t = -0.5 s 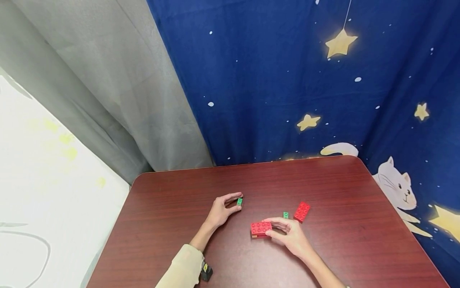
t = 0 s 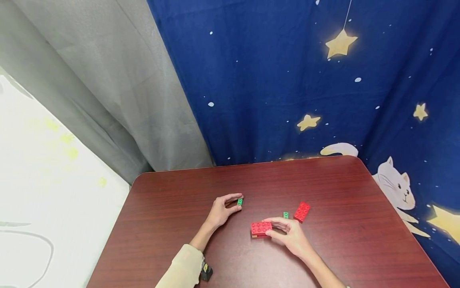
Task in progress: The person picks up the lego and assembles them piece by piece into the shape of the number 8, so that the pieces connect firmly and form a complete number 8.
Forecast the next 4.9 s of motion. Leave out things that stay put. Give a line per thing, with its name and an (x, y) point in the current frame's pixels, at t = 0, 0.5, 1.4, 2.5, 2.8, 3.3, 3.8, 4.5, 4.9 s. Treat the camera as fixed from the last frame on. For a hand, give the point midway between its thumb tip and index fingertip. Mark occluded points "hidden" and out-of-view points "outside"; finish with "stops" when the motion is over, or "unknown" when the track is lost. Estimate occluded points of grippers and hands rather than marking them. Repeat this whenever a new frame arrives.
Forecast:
small green lego brick: (240, 202) (241, 203) (250, 214) (252, 225) stops
left hand: (238, 202) (238, 202) (248, 214) (252, 225) stops

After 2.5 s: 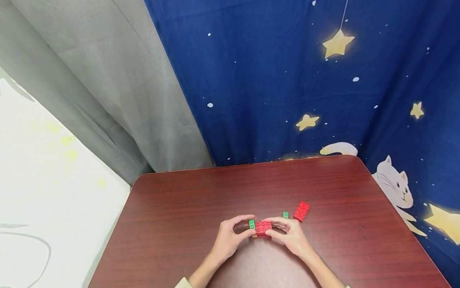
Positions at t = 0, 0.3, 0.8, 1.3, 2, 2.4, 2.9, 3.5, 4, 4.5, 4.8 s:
right hand: (262, 227) (262, 227) (262, 227) (262, 227) (262, 228) (262, 227) (262, 227) (262, 227) (276, 217) (279, 217) (280, 216)

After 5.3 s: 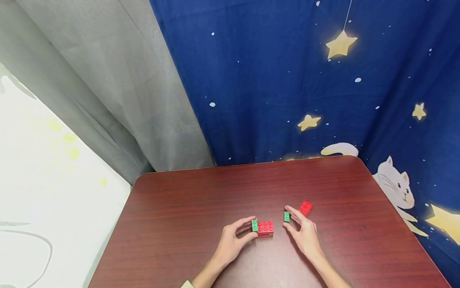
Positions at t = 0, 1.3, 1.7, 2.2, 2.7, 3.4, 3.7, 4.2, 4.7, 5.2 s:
small green lego brick: (287, 217) (287, 217) (282, 217) (276, 219) (272, 223) stops
right hand: (281, 216) (281, 217) (278, 216) (271, 220) (267, 223) (266, 225) stops

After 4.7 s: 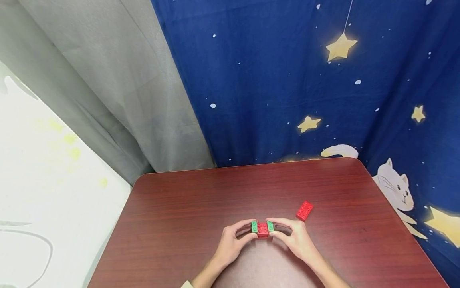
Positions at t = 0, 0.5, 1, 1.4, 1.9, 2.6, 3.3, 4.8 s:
right hand: (264, 228) (264, 228) (263, 226) (263, 226) (262, 227) (262, 226) (289, 204) (299, 214)

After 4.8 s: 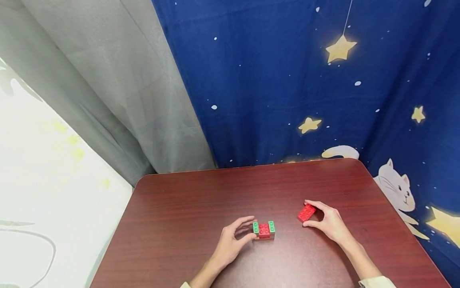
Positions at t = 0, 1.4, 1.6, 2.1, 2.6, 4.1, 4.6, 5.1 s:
large red lego brick: (307, 213) (297, 215) (293, 215) (285, 212) (274, 213) (264, 224) stops
right hand: (300, 214) (297, 217) (293, 217) (285, 215) (274, 215) (265, 225) stops

